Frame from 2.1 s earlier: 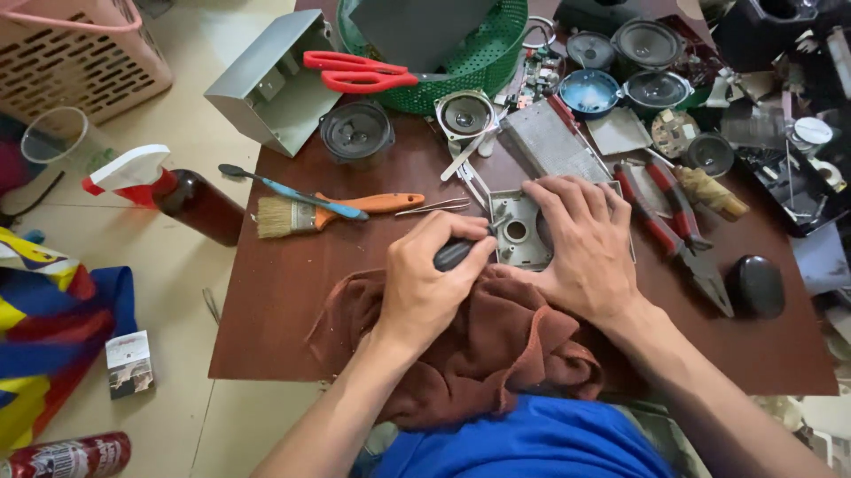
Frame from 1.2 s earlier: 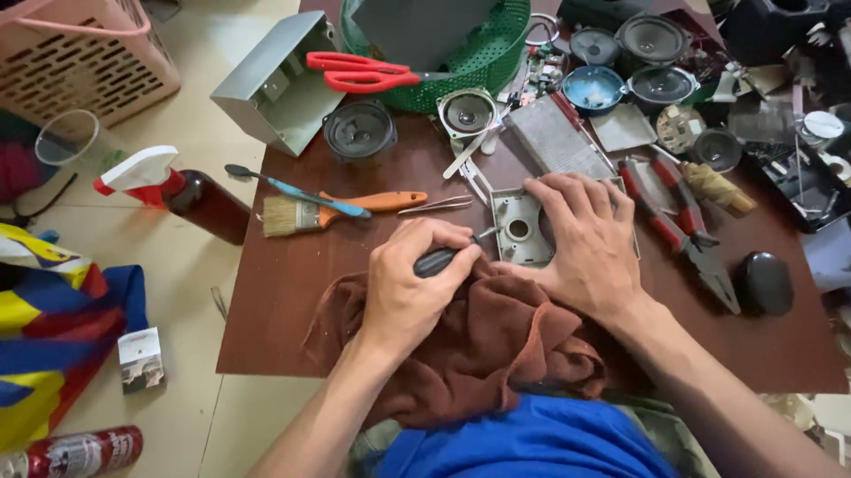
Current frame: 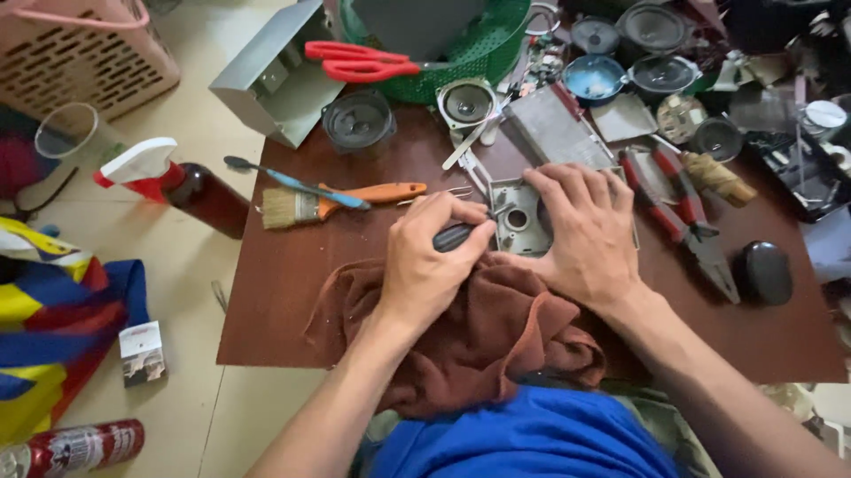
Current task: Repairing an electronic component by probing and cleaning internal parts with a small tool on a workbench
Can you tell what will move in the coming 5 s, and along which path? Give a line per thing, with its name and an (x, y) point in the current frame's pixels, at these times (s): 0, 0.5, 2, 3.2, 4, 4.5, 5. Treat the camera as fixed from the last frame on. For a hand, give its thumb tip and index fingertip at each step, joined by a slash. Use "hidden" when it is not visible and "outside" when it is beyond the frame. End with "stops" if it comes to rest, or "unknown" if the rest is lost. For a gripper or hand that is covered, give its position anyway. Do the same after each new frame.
black-handled screwdriver: (460, 234) (443, 196) (449, 163) (470, 166) (488, 229) (508, 242) (514, 251)
left hand: (493, 224)/(485, 223) (478, 208)/(472, 192) (453, 147)/(443, 141) (488, 159)/(476, 156) (517, 205)/(491, 217) (525, 214)/(514, 225) (532, 222)/(519, 232)
right hand: (492, 262)/(526, 175) (491, 261)/(528, 172) (499, 249)/(549, 157) (499, 247)/(548, 161) (505, 245)/(542, 161) (534, 222)/(542, 165) (536, 228)/(543, 163)

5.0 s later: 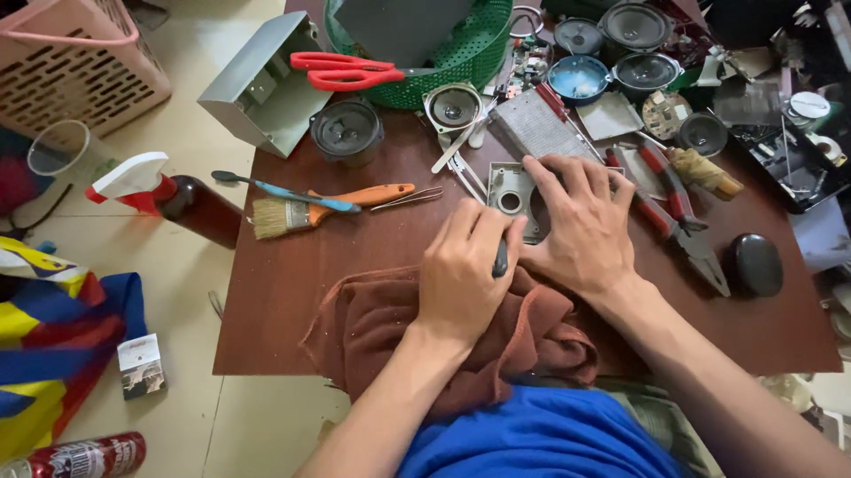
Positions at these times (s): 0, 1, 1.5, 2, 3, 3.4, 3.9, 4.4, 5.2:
black-handled screwdriver: (501, 251) (498, 272) (485, 236) (490, 240) (499, 247) (496, 248) (494, 242) stops
left hand: (518, 221)/(505, 232) (521, 238)/(504, 253) (516, 217)/(491, 218) (510, 221)/(505, 218) (514, 222)/(512, 225) (514, 223)/(510, 225) (510, 217)/(505, 221) stops

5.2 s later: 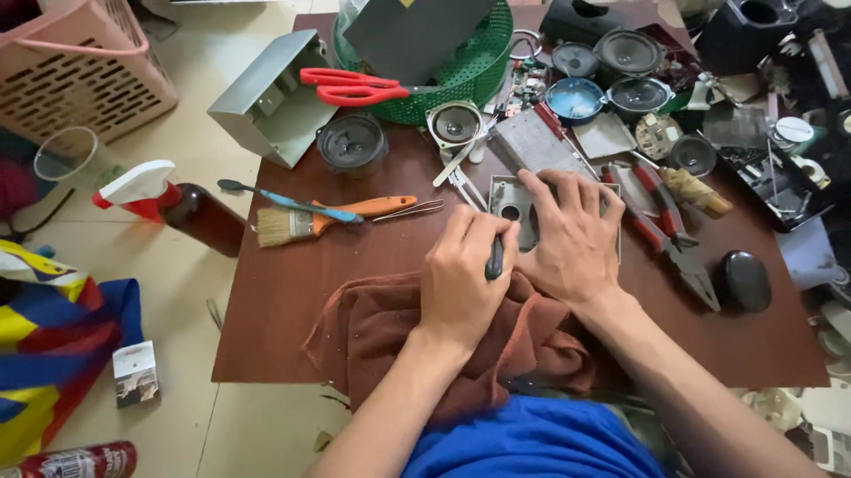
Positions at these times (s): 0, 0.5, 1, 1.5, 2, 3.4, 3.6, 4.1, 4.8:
black-handled screwdriver: (495, 252) (457, 269) (463, 277) (451, 276) (487, 286) (480, 266) (487, 272) (493, 265) (473, 262)
grey plastic speaker faceplate: (553, 216) (558, 212) (550, 230) (552, 150) (496, 176) stops
left hand: (509, 227)/(506, 231) (480, 240)/(476, 251) (488, 246)/(480, 251) (478, 237)/(470, 241) (519, 259)/(508, 257) (507, 266)/(511, 255) (512, 267)/(516, 258) (515, 263)/(520, 254) (499, 264)/(502, 257)
right hand: (521, 235)/(525, 176) (499, 251)/(521, 164) (530, 182)/(575, 175) (591, 164)/(588, 155) (569, 225)/(586, 195) (519, 250)/(538, 171) (523, 250)/(541, 169) (522, 248)/(540, 173) (517, 245)/(541, 173)

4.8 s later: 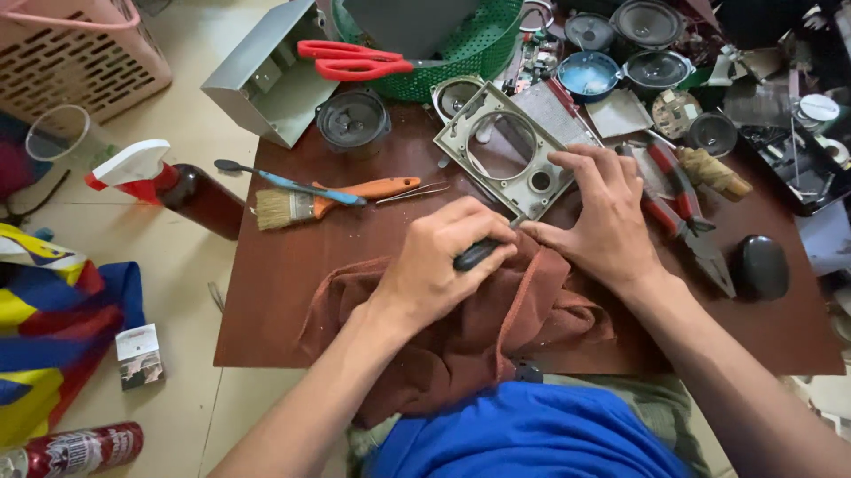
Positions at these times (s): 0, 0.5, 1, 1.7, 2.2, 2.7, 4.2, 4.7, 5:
grey plastic speaker faceplate: (507, 151) (508, 151) (509, 150) (507, 146) (507, 147) (509, 146) (511, 147) (551, 152) (552, 160)
left hand: (509, 250)/(513, 242) (518, 258)/(525, 252) (511, 248)/(515, 239) (507, 254)/(514, 248) (519, 245)/(523, 241) (506, 251)/(512, 246) (524, 245)/(523, 237) (523, 226)/(522, 221) (526, 229)/(525, 224)
right hand: (526, 230)/(553, 154) (525, 232)/(554, 157) (522, 230)/(554, 158) (528, 229)/(549, 168) (527, 229)/(550, 167) (527, 230)/(550, 168) (527, 227)/(554, 167) (532, 222)/(588, 201) (529, 229)/(569, 174)

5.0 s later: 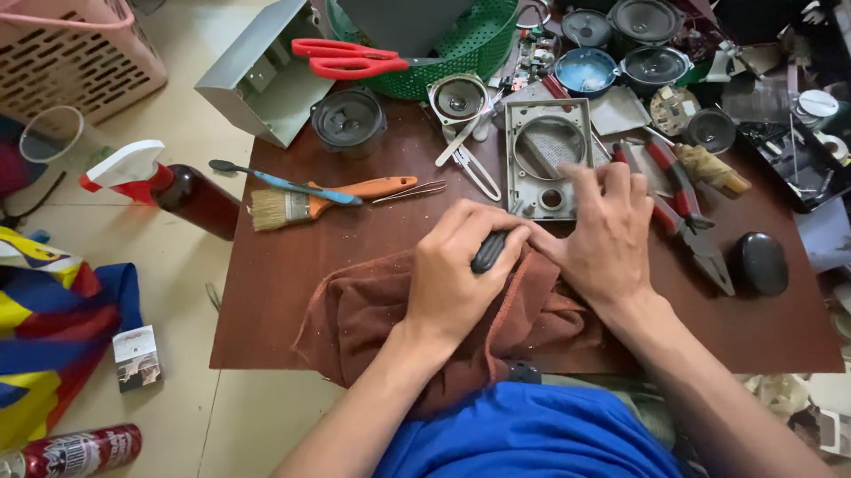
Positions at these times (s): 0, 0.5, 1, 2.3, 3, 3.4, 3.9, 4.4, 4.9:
black-handled screwdriver: (493, 247) (497, 236) (498, 235) (504, 225) (495, 222) (500, 220) (498, 223) (489, 202) (502, 212)
left hand: (523, 228)/(522, 223) (523, 215)/(518, 213) (525, 215)/(521, 212) (528, 204)/(523, 203) (518, 200)/(513, 202) (526, 200)/(521, 198) (522, 203)/(518, 201) (516, 184)/(511, 182) (525, 192)/(521, 191)
right hand: (527, 228)/(567, 172) (530, 219)/(556, 182) (530, 221)/(554, 181) (534, 220)/(545, 176) stops

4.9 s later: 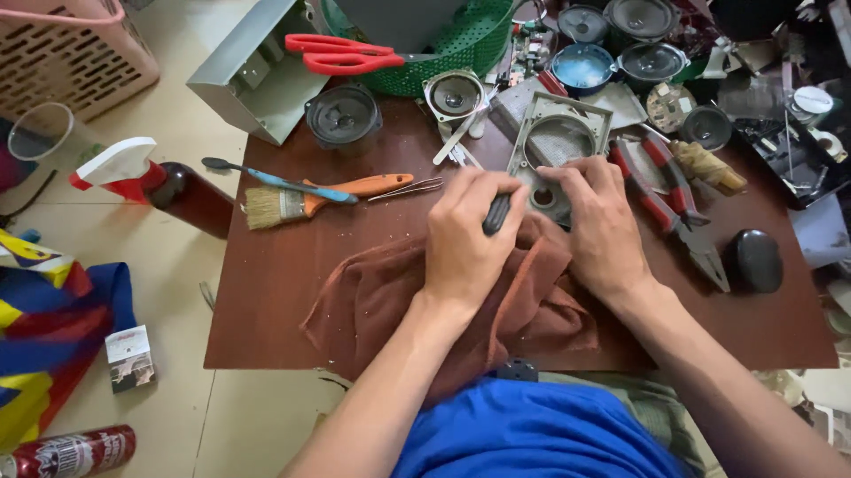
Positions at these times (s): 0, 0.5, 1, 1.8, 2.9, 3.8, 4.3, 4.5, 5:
black-handled screwdriver: (499, 210) (503, 214) (502, 214) (505, 213) (499, 212) (501, 213) (459, 204) (460, 211) (455, 189)
left hand: (522, 190)/(517, 188) (526, 193)/(521, 194) (524, 194)/(519, 193) (527, 192)/(522, 192) (522, 193)/(517, 190) (523, 194)/(519, 191) (504, 191)/(487, 181) (497, 206)/(487, 195) (495, 186)/(476, 173)
right hand: (533, 219)/(544, 171) (532, 216)/(542, 168) (532, 217)/(543, 169) (533, 217)/(544, 169) (533, 216)/(546, 167) (531, 215)/(544, 168) (523, 205)/(556, 149) (530, 211)/(534, 196) (550, 183)/(577, 189)

